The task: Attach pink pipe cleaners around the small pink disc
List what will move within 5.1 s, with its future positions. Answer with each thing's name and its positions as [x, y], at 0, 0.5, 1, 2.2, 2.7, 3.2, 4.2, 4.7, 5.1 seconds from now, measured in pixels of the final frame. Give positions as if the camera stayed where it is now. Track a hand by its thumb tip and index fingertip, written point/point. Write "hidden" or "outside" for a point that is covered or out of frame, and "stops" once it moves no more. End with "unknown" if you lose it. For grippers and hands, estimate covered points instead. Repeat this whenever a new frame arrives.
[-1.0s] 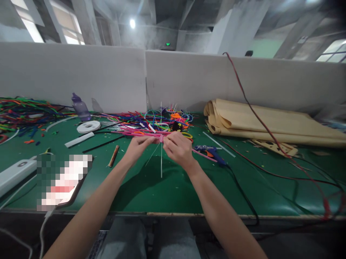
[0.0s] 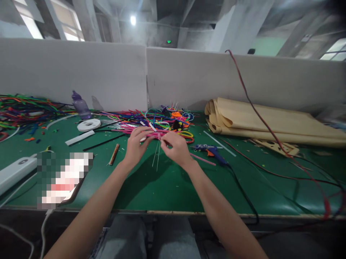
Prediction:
left hand: [155, 138]/[156, 134] [158, 142]/[159, 137] [160, 144]/[159, 137] [158, 139]/[156, 138] [157, 137]/[157, 137] [160, 139]/[162, 142] [158, 139]/[158, 139] [159, 141]/[158, 141] [161, 142]/[159, 140]
right hand: [163, 140]/[162, 144] [163, 141]/[162, 145] [163, 140]/[161, 144] [161, 135]/[161, 138] [165, 131]/[165, 128] [162, 137]/[161, 138] stops

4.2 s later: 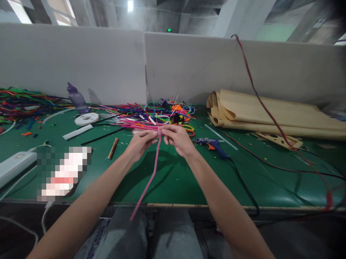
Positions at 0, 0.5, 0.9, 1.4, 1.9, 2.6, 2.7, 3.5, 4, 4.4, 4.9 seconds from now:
small pink disc with wire spokes and pink pipe cleaner tail: [159, 132] [159, 131] [160, 131] [161, 133] [161, 132] [156, 127] [155, 127] [157, 129] [158, 129] [155, 128] [152, 126]
left hand: [157, 132]/[157, 133] [158, 135]/[157, 134] [160, 136]/[158, 134] [161, 138]/[158, 135] [161, 137]/[160, 136] [155, 130]/[154, 129] [154, 129]/[154, 126] [154, 136]/[156, 127] [158, 134]/[159, 128] [156, 131]/[155, 127] [153, 131]/[152, 126]
right hand: [161, 130]/[159, 130] [160, 131]/[158, 130] [160, 130]/[159, 132] [160, 133]/[161, 135] [160, 130]/[161, 132] [163, 126]/[165, 124] [164, 125]/[165, 126] [157, 132]/[156, 132] [161, 131]/[160, 133] [159, 128]/[160, 131] [155, 136]/[151, 128]

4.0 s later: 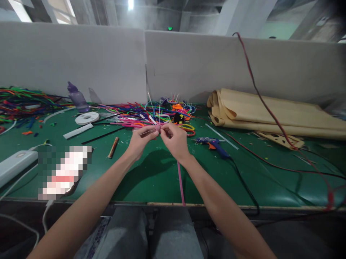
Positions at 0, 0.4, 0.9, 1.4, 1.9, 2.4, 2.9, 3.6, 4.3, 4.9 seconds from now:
small pink disc with wire spokes and pink pipe cleaner tail: [158, 128] [155, 127] [152, 125] [150, 124] [149, 122] [154, 121] [169, 113] [157, 128] stops
left hand: [159, 133]/[159, 127] [157, 131]/[156, 126] [153, 130]/[152, 125] [152, 128]/[150, 124] [152, 127]/[151, 124] [156, 131]/[156, 125] [152, 128]/[154, 134] [157, 131]/[157, 130] [158, 132]/[158, 129] [157, 131]/[157, 132]
right hand: [162, 130]/[161, 132] [159, 127]/[160, 130] [156, 135]/[151, 128] [156, 134]/[150, 128] [156, 136]/[150, 128] [161, 125]/[161, 130] [180, 116]/[177, 115] [169, 126]/[165, 127] [159, 129]/[159, 132] [160, 130]/[160, 139]

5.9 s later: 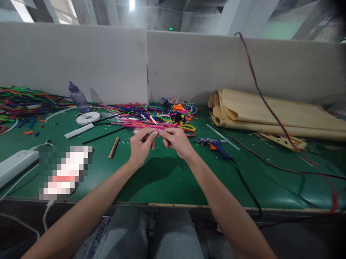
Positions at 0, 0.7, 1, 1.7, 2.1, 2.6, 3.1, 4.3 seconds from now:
small pink disc with wire spokes and pink pipe cleaner tail: [158, 131] [160, 129] [160, 128] [154, 128] [153, 129] [144, 127] [148, 126] [147, 127]
left hand: [157, 132]/[158, 133] [157, 130]/[157, 132] [156, 130]/[153, 124] [154, 130]/[145, 131] [154, 131]/[146, 132] [145, 124]/[136, 129] stops
right hand: [159, 130]/[158, 138] [162, 126]/[163, 130] [164, 128]/[163, 131] [167, 125]/[165, 123] [178, 122]/[179, 127] [169, 129]/[170, 132] [163, 126]/[159, 130] [157, 136]/[153, 125]

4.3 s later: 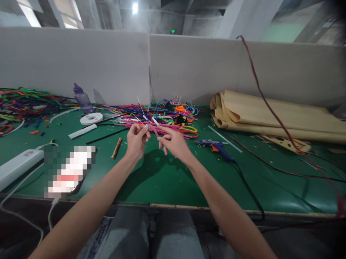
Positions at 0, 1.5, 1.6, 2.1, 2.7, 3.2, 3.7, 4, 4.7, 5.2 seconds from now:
left hand: [149, 126]/[141, 131] [147, 126]/[142, 124] [148, 126]/[144, 124] [154, 130]/[153, 121] [154, 128]/[154, 128] [151, 126]/[151, 126] [155, 128]/[155, 126] [154, 127]/[153, 126] [153, 126]/[154, 129] [154, 128]/[154, 131]
right hand: [159, 138]/[155, 126] [159, 136]/[158, 135] [161, 134]/[160, 135] [170, 132]/[167, 132] [171, 128]/[167, 126] [168, 130]/[166, 133] [172, 127]/[166, 126] [173, 127]/[166, 126] [173, 129]/[169, 131] [172, 129]/[169, 131]

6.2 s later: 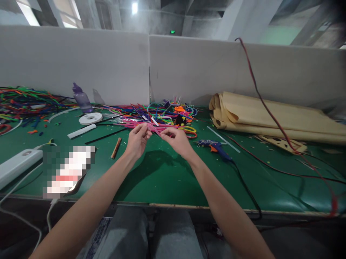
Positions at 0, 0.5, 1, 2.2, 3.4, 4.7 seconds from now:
small pink disc with wire spokes and pink pipe cleaner tail: [150, 127] [152, 129] [157, 130] [156, 129] [160, 129] [161, 130]
left hand: [149, 124]/[148, 127] [150, 125]/[149, 127] [156, 130]/[155, 130] [153, 127]/[153, 129] [158, 130]/[158, 131] [158, 129]/[158, 132]
right hand: [161, 135]/[160, 136] [161, 135]/[159, 137] [163, 130]/[161, 133] [163, 134]/[159, 132] [168, 130]/[162, 124] [164, 127]/[164, 132]

